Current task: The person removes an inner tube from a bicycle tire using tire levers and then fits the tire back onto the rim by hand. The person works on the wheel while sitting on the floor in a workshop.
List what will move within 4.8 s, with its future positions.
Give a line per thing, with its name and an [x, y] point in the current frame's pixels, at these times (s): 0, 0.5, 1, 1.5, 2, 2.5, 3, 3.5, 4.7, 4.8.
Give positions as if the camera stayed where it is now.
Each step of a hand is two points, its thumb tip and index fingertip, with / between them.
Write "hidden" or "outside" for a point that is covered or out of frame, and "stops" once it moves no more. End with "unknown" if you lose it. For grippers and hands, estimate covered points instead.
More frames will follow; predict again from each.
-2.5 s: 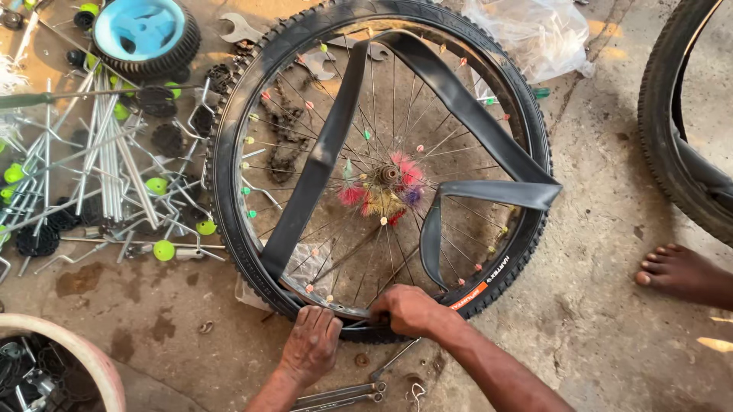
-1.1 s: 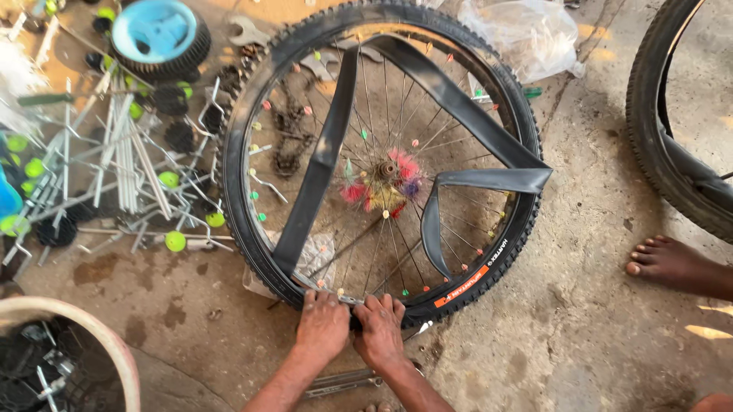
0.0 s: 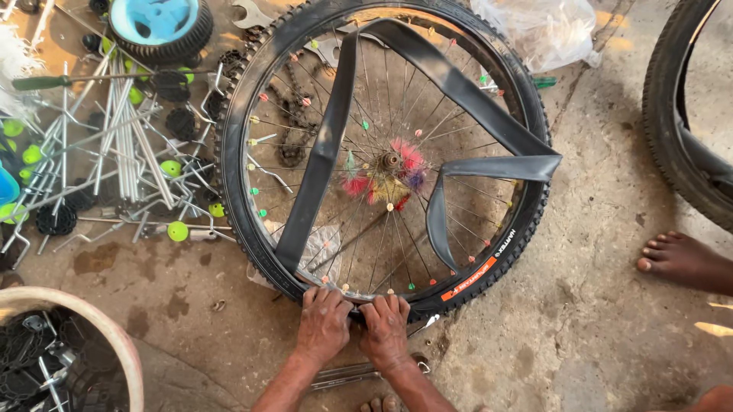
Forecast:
bicycle wheel with black knobby tire: [384, 159] [398, 153] [389, 152] [388, 153] [390, 155] [394, 156] [396, 154] [394, 162] [400, 161] [400, 161]
left hand: [348, 313]/[351, 305] [339, 303]/[350, 269] [356, 326]/[354, 279] [360, 317]/[353, 281] [357, 319]/[363, 253] [357, 320]/[365, 246] [358, 321]/[365, 246] [359, 320]/[366, 243] [361, 326]/[367, 243] [361, 326]/[367, 243]
right hand: [361, 321]/[360, 309] [377, 320]/[368, 280] [429, 316]/[425, 308] [432, 338]/[435, 336] [380, 275]/[375, 265] [361, 271]/[357, 267] [359, 275]/[360, 268] [357, 278]/[354, 264] stops

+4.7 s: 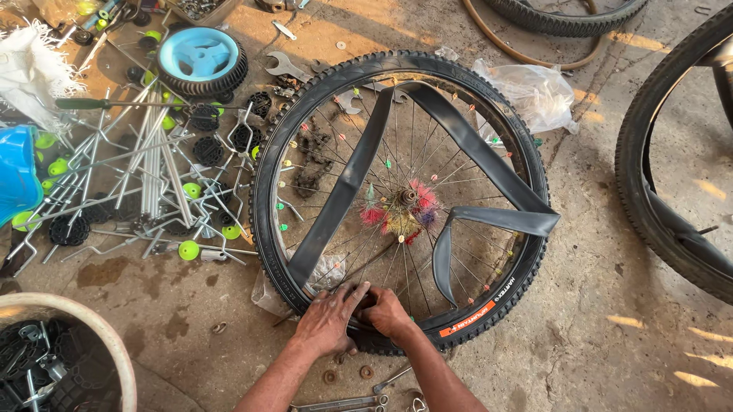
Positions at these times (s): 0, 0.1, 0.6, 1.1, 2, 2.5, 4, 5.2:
right hand: [355, 314]/[354, 297] [357, 315]/[356, 298] [354, 317]/[353, 304] [359, 305]/[357, 302] [356, 303]/[363, 295] [360, 294]/[355, 294] [356, 302]/[357, 302] [356, 307]/[363, 304]

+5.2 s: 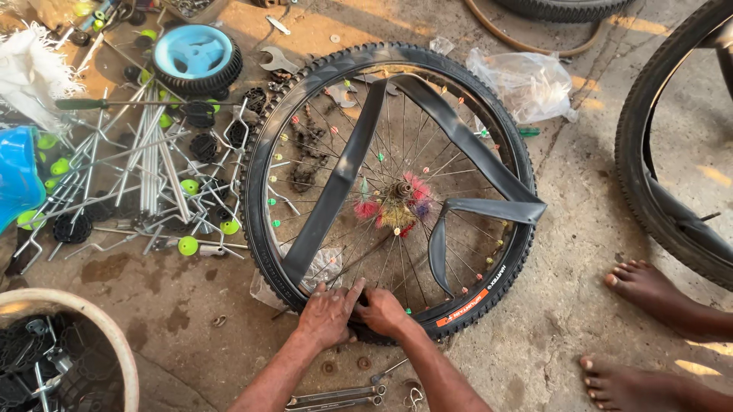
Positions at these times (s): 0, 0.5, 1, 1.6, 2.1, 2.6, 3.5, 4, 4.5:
bicycle wheel with black knobby tire: [389, 193] [391, 193] [390, 193] [390, 192] [390, 193] [382, 196] [364, 207] stops
black rubber inner tube: [444, 118] [444, 118] [444, 118] [444, 118] [444, 118] [453, 134] [420, 228] [414, 226] [420, 224]
left hand: [356, 340]/[362, 272] [355, 335]/[365, 268] [355, 339]/[364, 269] [356, 340]/[364, 269] [355, 341]/[363, 269] [344, 319]/[335, 268] [337, 331]/[325, 281] [336, 286]/[314, 264] [335, 288]/[309, 267]
right hand: [353, 300]/[360, 297] [355, 287]/[354, 283] [357, 288]/[356, 282] [359, 287]/[357, 278] [358, 285]/[356, 283] [400, 277]/[399, 269] [470, 284]/[456, 270] [364, 313]/[358, 299] [530, 330]/[524, 315]

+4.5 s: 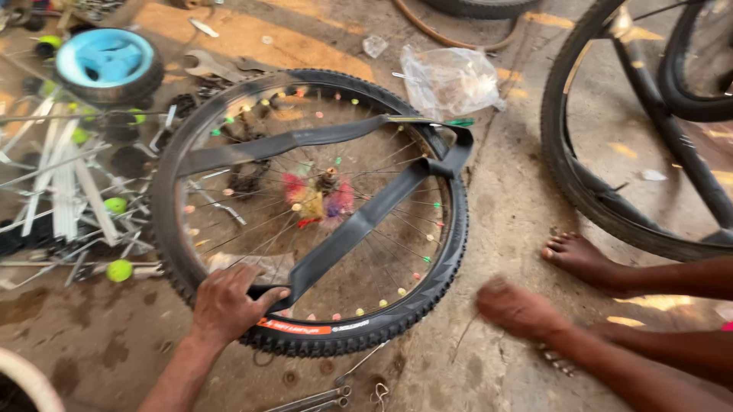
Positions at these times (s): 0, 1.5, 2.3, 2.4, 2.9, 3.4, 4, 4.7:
bicycle wheel with black knobby tire: [310, 211] [327, 206] [317, 207] [316, 207] [316, 210] [317, 208] [316, 209] [312, 219]
black rubber inner tube: [364, 219] [428, 236] [430, 227] [428, 229] [424, 246] [417, 278] [380, 179] [372, 164]
thin metal wire with looped end: [464, 336] [339, 290] stops
left hand: [287, 294]/[258, 276] [264, 357]/[273, 308] [259, 361]/[276, 322] [255, 352]/[276, 320] [251, 350]/[268, 329] [208, 341]/[225, 290] [246, 348]/[259, 323] [232, 340]/[248, 312]
right hand: [482, 309]/[476, 296] [356, 361]/[322, 312] [311, 338]/[307, 328] [304, 345]/[302, 333] [278, 360]/[271, 340] [318, 340]/[311, 328] [333, 373]/[311, 328] [327, 374]/[312, 345]

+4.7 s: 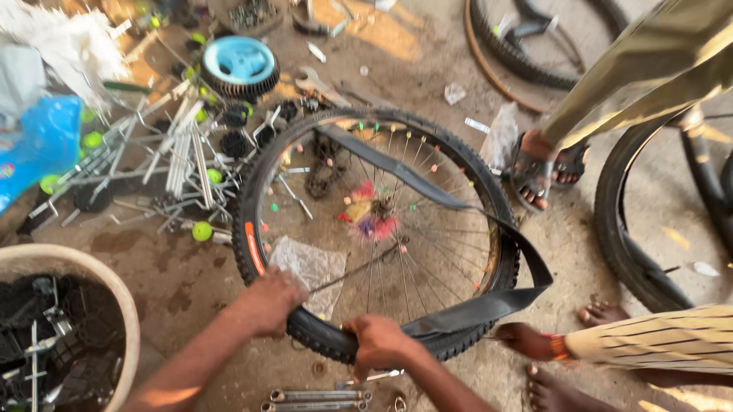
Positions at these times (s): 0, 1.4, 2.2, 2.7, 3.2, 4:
bicycle wheel with black knobby tire: [377, 232] [377, 232] [363, 243] [363, 240] [369, 240] [355, 239]
black rubber inner tube: [441, 197] [415, 194] [432, 211] [434, 211] [421, 213] [422, 226]
left hand: [285, 322]/[302, 301] [340, 384]/[339, 350] [307, 339]/[319, 325] [313, 331]/[330, 315] [299, 341]/[297, 333] [315, 336]/[302, 297]
right hand: [360, 378]/[350, 347] [351, 378]/[348, 354] [363, 341]/[345, 334] [331, 366]/[327, 347] [326, 373]/[321, 351] [334, 309]/[339, 300]

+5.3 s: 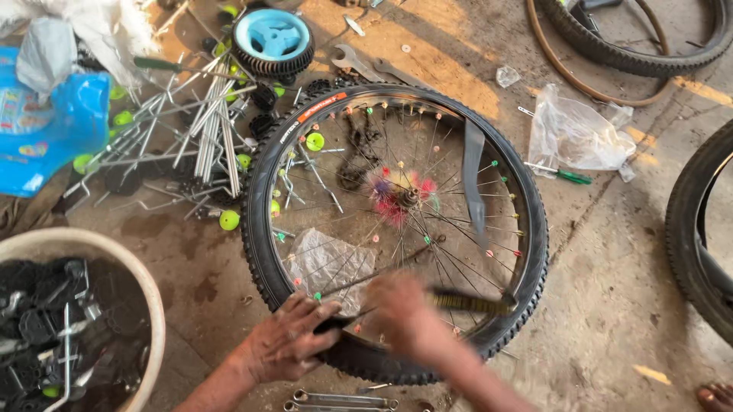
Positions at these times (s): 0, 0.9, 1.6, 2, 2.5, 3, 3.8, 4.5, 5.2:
bicycle wheel with black knobby tire: [395, 231] [399, 232] [406, 227] [396, 227] [393, 229] [401, 237] [405, 233] [413, 210] [421, 213]
black rubber inner tube: [475, 217] [478, 231] [477, 239] [471, 238] [469, 245] [466, 242] [484, 229] [486, 193] [484, 189]
left hand: [320, 363]/[338, 332] [310, 336]/[334, 311] [305, 321]/[318, 308] [308, 347]/[317, 301] [321, 340]/[339, 319] [317, 345]/[336, 326] [325, 383]/[344, 355] [333, 330]/[354, 317] [328, 332]/[351, 309]
right hand: [403, 315]/[395, 297] [360, 359]/[355, 353] [334, 360]/[337, 345] [345, 345]/[342, 327] [387, 341]/[361, 334] [356, 372]/[348, 355] [332, 325]/[330, 313] [383, 341]/[365, 331] [400, 357]/[387, 341]

